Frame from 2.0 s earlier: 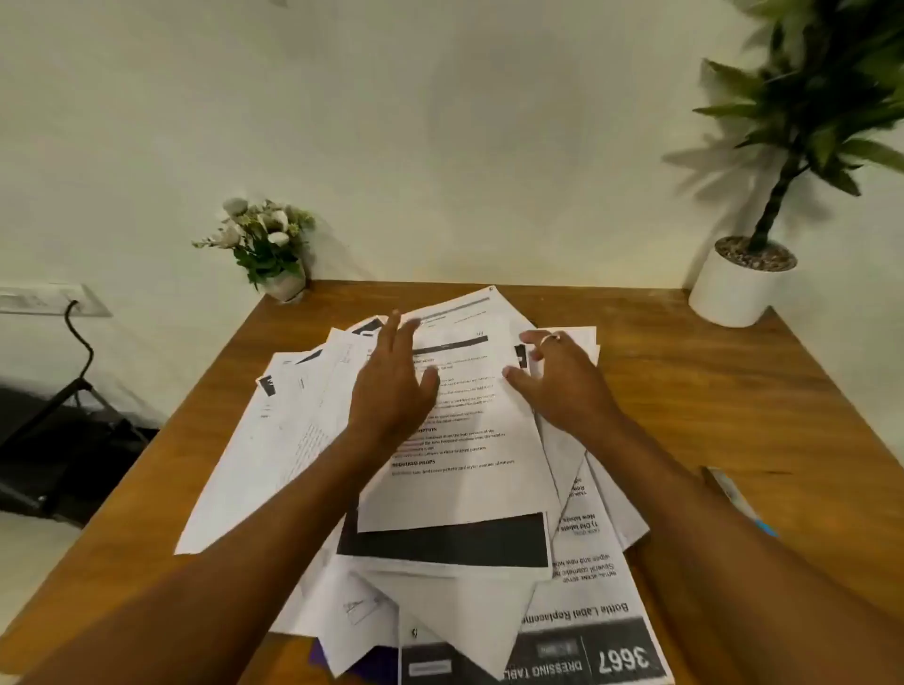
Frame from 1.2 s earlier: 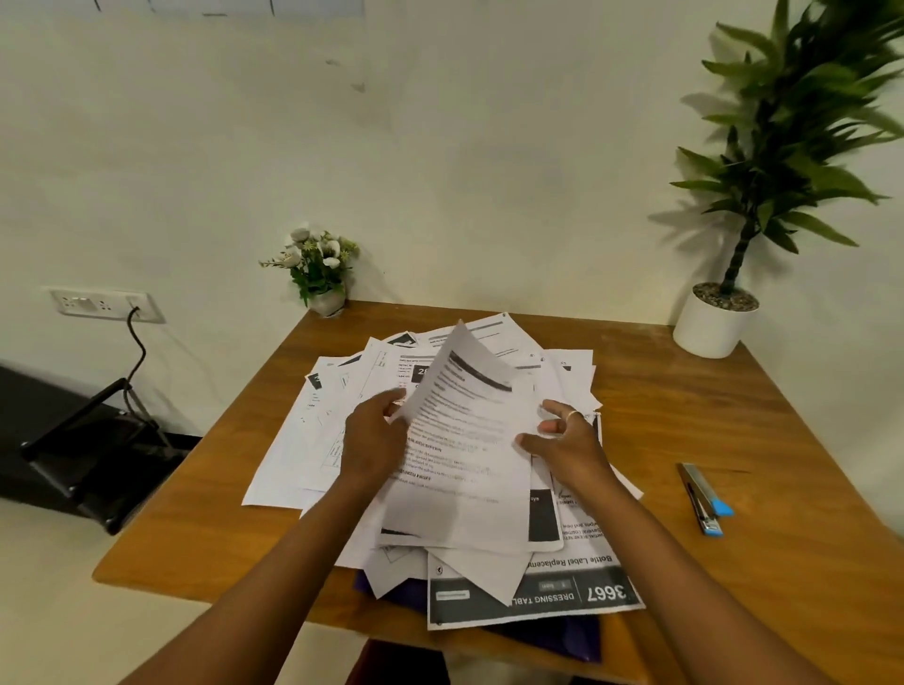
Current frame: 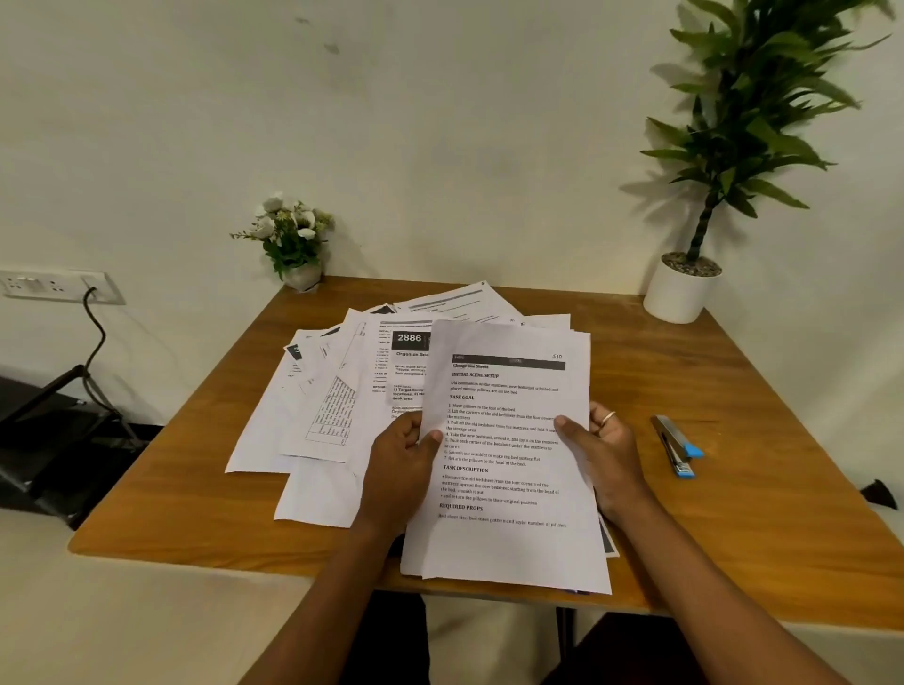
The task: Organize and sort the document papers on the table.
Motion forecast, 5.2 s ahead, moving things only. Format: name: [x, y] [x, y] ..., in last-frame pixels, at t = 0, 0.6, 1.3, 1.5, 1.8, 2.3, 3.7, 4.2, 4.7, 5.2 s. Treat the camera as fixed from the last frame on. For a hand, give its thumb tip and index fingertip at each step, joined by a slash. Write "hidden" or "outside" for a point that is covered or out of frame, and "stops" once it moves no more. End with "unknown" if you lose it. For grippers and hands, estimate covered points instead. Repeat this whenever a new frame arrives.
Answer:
white text sheet with thin dark header: [508, 449] [551, 418] [541, 435] [530, 438] [616, 446] [759, 466] [765, 486] [768, 487] [769, 489] [749, 485]
dark-banded sheet numbered 2886: [410, 374] [442, 394] [418, 404] [418, 420] [447, 427] [462, 430] [465, 431] [465, 432] [470, 432] [500, 445]
blue and silver stapler: [675, 445] [675, 445] [675, 445] [675, 445] [675, 445] [675, 445] [631, 437] [627, 434] [625, 431] [633, 430]
left hand: [438, 430]/[439, 418] [429, 389]/[385, 379] [385, 382]/[378, 375] [393, 407]/[385, 396] [400, 412]/[386, 397] [405, 416]/[389, 399] [406, 417]/[391, 400] [406, 417]/[389, 400] [410, 406]/[399, 391] [433, 427]/[433, 409]
right hand: [556, 426]/[559, 406] [615, 423]/[598, 415] [596, 420]/[597, 413] [586, 415]/[584, 411] [671, 404]/[657, 413] [798, 428]/[793, 445] [659, 456]/[652, 433] [624, 450]/[615, 412] [631, 430]/[623, 395] [552, 405]/[555, 394]

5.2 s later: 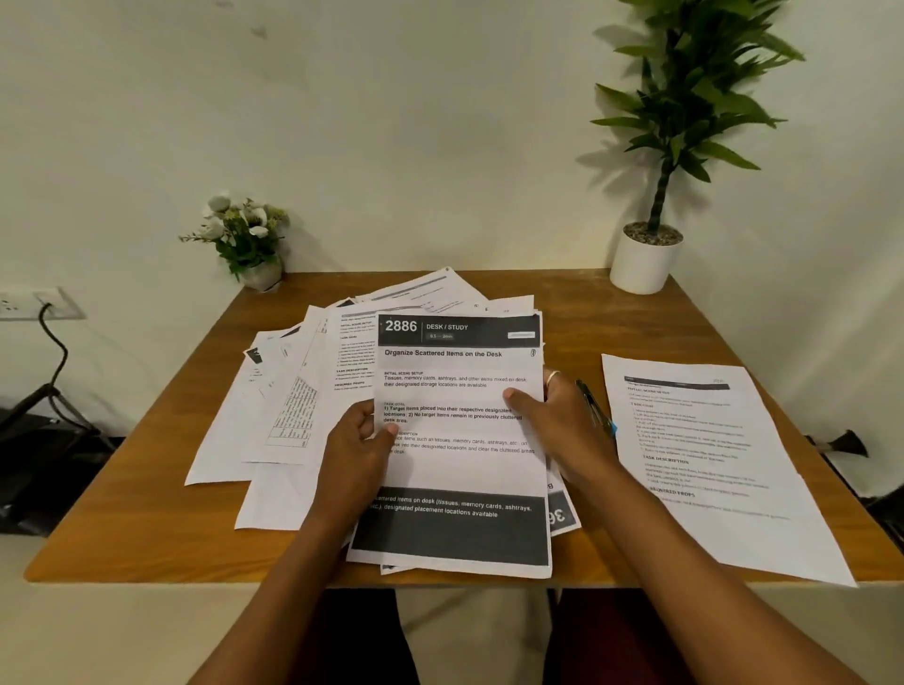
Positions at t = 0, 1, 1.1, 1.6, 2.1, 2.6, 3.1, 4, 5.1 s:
dark-banded sheet numbered 2886: [456, 435] [480, 436] [486, 438] [607, 321] [624, 334] [621, 324] [644, 321] stops
white sheet with grey header and short text: hidden hidden hidden [449, 426] [449, 426] [449, 426] [441, 427] [446, 400] [640, 452]
left hand: [392, 422]/[391, 404] [396, 421]/[392, 410] [390, 418]/[396, 413] [391, 423]/[402, 422] [394, 433]/[404, 428] [394, 429]/[404, 425] [405, 399]/[377, 383] [402, 372]/[396, 369] [556, 434]/[557, 423]
right hand: [509, 389]/[514, 378] [521, 426]/[528, 400] [528, 423]/[535, 398] [643, 316]/[649, 305] [654, 327]/[678, 309] [579, 333]/[591, 313] [527, 389]/[522, 390] [524, 409]/[545, 371] [700, 433]/[700, 421]

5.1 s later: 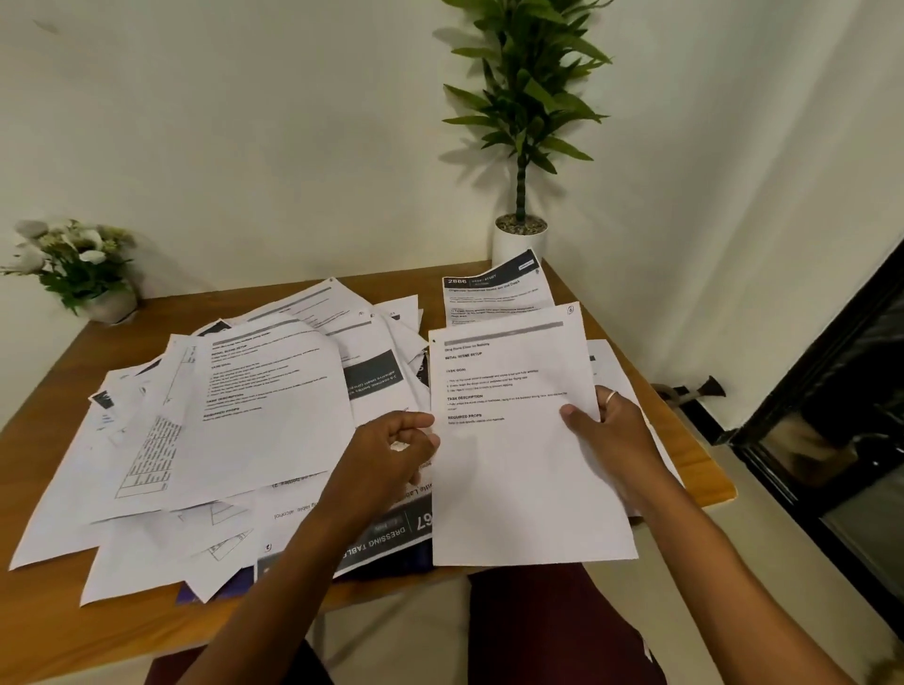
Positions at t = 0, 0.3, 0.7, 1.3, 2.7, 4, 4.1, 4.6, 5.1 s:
white text sheet with thin dark header: [616, 395] [616, 395] [616, 395] [587, 445] [533, 416] [582, 403] [582, 403] [582, 403] [608, 417]
dark-banded sheet numbered 2886: [499, 297] [499, 297] [499, 297] [499, 297] [499, 297] [497, 310] [496, 312] [509, 316] [504, 316]
white sheet with grey header and short text: [523, 431] [506, 440] [428, 462] [384, 488] [380, 487] [375, 476] [372, 473] [369, 477] [371, 484]
left hand: [432, 430]/[433, 419] [425, 420]/[411, 402] [357, 413]/[360, 404] [325, 436]/[330, 439] [320, 436]/[326, 438] [302, 436]/[314, 430] stops
right hand: [564, 405]/[565, 394] [548, 404]/[547, 388] [568, 400]/[586, 388] [620, 452]/[632, 400] [565, 421]/[566, 382] [437, 341]/[430, 329] [438, 342]/[431, 331] [454, 340]/[443, 341] [496, 389]/[516, 373]

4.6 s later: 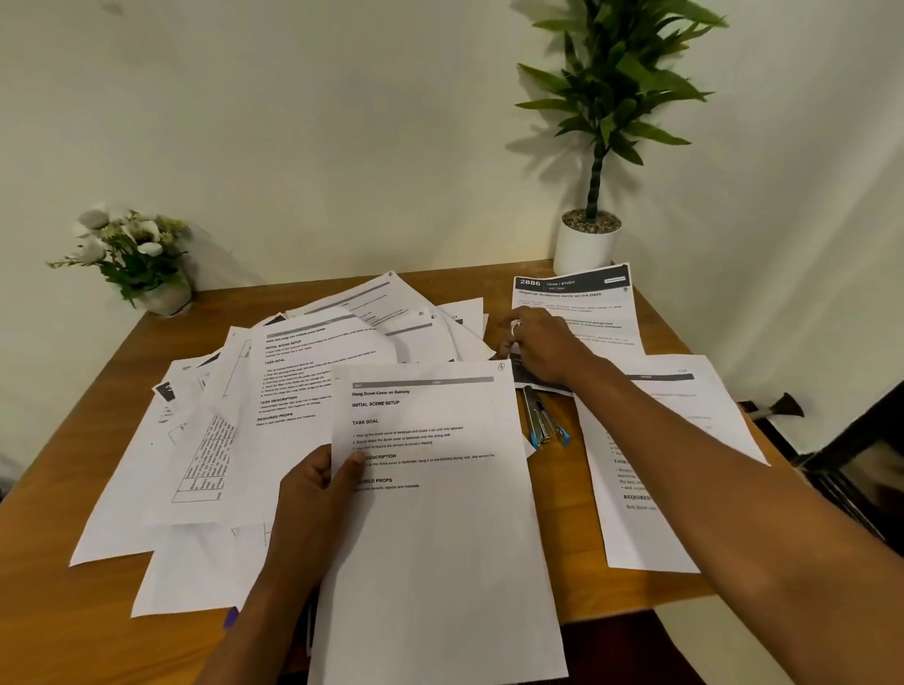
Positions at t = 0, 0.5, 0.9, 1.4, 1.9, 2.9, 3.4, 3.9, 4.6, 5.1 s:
white text sheet with thin dark header: [671, 438] [695, 448] [690, 436] [663, 436] [638, 428] stops
white sheet with grey header and short text: [431, 508] [431, 514] [432, 513] [431, 511] [415, 490] [50, 621] [15, 623] stops
white sheet with grey header and longer text: [304, 388] [304, 388] [304, 388] [304, 388] [304, 388] [304, 388] [315, 412] [313, 475] [374, 529] [375, 535]
left hand: [358, 452]/[371, 449] [357, 454]/[369, 446] [356, 455]/[364, 445] [357, 454]/[367, 449] [331, 449]/[343, 443] [47, 533]/outside [145, 485]/[123, 456] [251, 458]/[248, 450] [288, 498]/[292, 481] [290, 502]/[300, 490]
right hand: [515, 349]/[503, 349] [563, 407]/[585, 390] [556, 377]/[568, 367] [548, 372]/[554, 386] [482, 412]/[493, 371] [269, 527]/[284, 467] [254, 487]/[280, 463] [318, 554]/[319, 548] [410, 416]/[417, 400] [423, 415]/[426, 411]

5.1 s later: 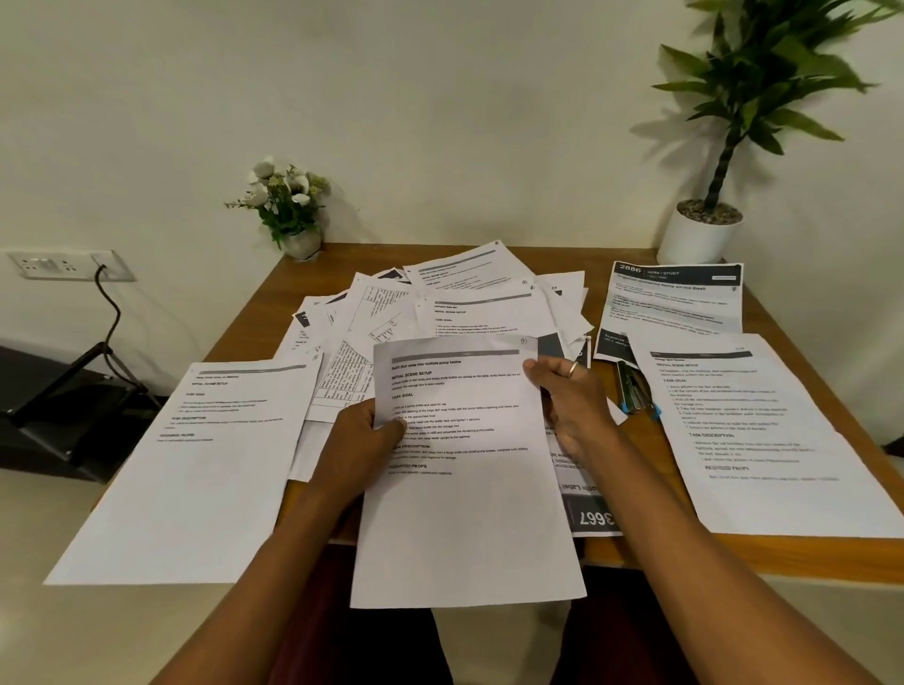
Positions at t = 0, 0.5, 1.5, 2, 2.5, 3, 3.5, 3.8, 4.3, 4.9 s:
white sheet with grey header and short text: [202, 460] [202, 460] [202, 460] [201, 466] [224, 411] [371, 417] [375, 454] [283, 449] [229, 458] [207, 450]
white sheet with grey header and longer text: [466, 463] [465, 464] [413, 454] [415, 468] [416, 468] [436, 536] [376, 604] [361, 467] hidden hidden
dark-banded sheet numbered 3667: [579, 487] [579, 487] [579, 487] [579, 487] [579, 487] [579, 487] [579, 487] [579, 487] [499, 430] [507, 426]
left hand: [402, 420]/[410, 412] [404, 409]/[407, 406] [295, 373]/[305, 387] [196, 432]/[140, 422] [160, 362]/[163, 368] [301, 397]/[292, 423] [318, 417]/[305, 395] [235, 417]/[236, 400] [195, 422]/[152, 376] [429, 435]/[406, 453]
right hand: [524, 366]/[525, 364] [516, 372]/[521, 364] [450, 404]/[460, 386] [446, 414]/[453, 397] [450, 411]/[453, 394] [440, 394]/[442, 380] [413, 410]/[417, 391] [407, 417]/[407, 379] [510, 404]/[542, 367] [556, 392]/[571, 353]

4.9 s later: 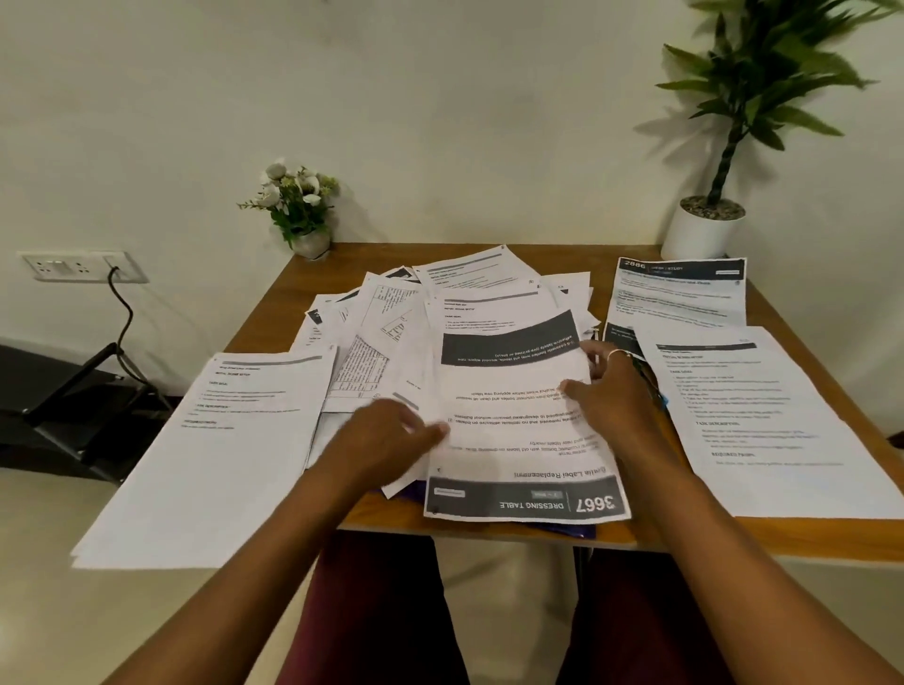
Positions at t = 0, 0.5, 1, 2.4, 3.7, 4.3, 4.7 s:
dark-banded sheet numbered 3667: [520, 417] [549, 388] [550, 400] [674, 389] [701, 300] [687, 310] [687, 310]
white text sheet with grey header: [492, 308] [492, 308] [492, 308] [492, 308] [524, 354] [512, 356] [532, 352]
left hand: [445, 425]/[422, 443] [455, 411]/[453, 408] [457, 291]/[455, 285] [580, 320]/[583, 318] [491, 383]/[458, 354] [460, 378]/[424, 342] [471, 395]/[482, 376]
right hand: [566, 383]/[581, 346] [602, 387]/[622, 355] [584, 331]/[636, 252] [702, 375]/[707, 349] [650, 307]/[649, 295] [552, 358]/[561, 314] [567, 346]/[570, 325]

